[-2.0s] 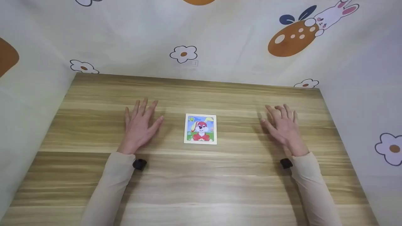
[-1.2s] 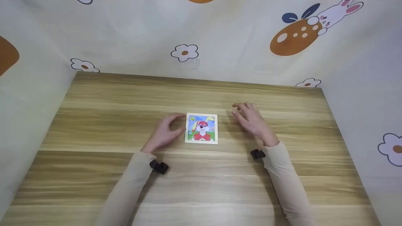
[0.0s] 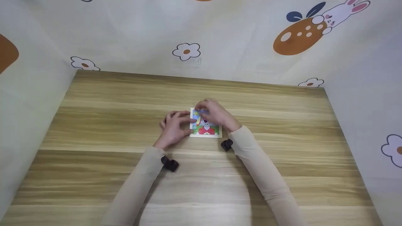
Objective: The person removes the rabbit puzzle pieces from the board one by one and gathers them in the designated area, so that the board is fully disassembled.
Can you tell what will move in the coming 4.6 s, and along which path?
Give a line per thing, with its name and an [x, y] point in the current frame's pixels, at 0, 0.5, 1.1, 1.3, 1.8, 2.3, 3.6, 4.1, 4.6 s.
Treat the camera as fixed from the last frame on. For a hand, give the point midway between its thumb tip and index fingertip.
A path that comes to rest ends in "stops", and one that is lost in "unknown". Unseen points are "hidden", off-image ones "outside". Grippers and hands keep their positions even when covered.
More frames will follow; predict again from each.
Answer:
blue corner puzzle piece with green-yellow motif: [197, 114] [195, 114] [196, 114] [196, 114] [197, 114] [198, 114] [209, 110] [220, 109] [234, 108]
right hand: [195, 114] [194, 113] [194, 114] [195, 115] [196, 116] [196, 116] [208, 109] [220, 109] [234, 107]

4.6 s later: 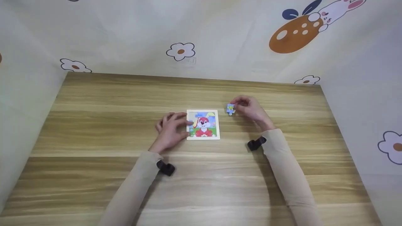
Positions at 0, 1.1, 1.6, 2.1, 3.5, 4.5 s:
left hand: [189, 131] [189, 131] [188, 131] [193, 130] [197, 131] [196, 131]
right hand: [231, 107] [234, 106] [234, 106] [233, 107] [206, 114] [197, 118]

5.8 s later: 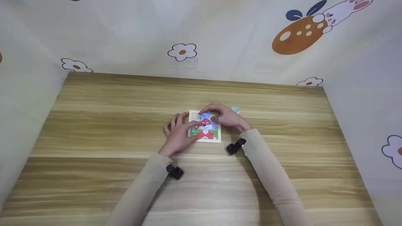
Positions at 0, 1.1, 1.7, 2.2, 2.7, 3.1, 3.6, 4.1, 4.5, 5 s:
blue and red puzzle piece: [205, 117] [206, 113] [216, 109] [225, 107] [235, 107] [242, 107] [245, 109] stops
right hand: [204, 118] [205, 113] [214, 108] [224, 106] [234, 106] [240, 106] [244, 107] stops

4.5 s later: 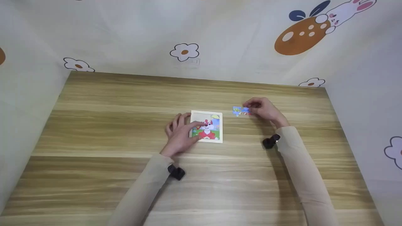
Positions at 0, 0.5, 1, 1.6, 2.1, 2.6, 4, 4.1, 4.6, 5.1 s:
yellow and blue corner puzzle piece: [215, 119] [215, 119] [215, 119] [215, 119] [215, 119] [215, 119] [216, 118] [216, 117] [223, 116] [232, 116]
right hand: [244, 110] [247, 107] [240, 107] [226, 110] [211, 114] [209, 120] [215, 115] [216, 114] [222, 113] [232, 113]

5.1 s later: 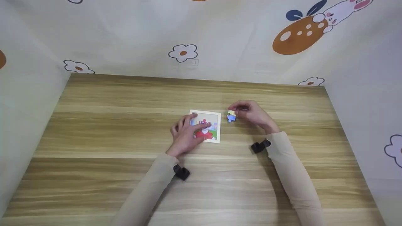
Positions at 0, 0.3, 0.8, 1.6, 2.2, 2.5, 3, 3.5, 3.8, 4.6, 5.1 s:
yellow and blue corner puzzle piece: [231, 116] [237, 115] [246, 116] [257, 114] stops
right hand: [231, 113] [237, 112] [246, 112] [255, 110] [256, 109] [256, 110] [256, 109] [253, 107] [247, 109] [220, 124] [214, 128]

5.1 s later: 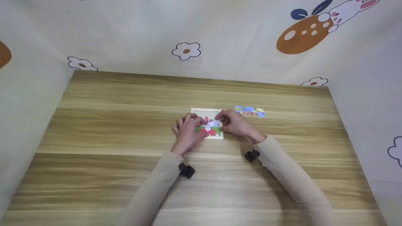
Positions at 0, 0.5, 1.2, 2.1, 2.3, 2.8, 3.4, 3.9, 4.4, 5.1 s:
white and light blue puzzle piece: [216, 124] [216, 123] [215, 123] [215, 124] [215, 123] [215, 124] [217, 124] [228, 125] [242, 124] [258, 122]
right hand: [216, 127] [216, 127] [215, 127] [215, 124] [216, 124] [215, 123] [217, 124] [227, 123] [242, 122] [259, 120]

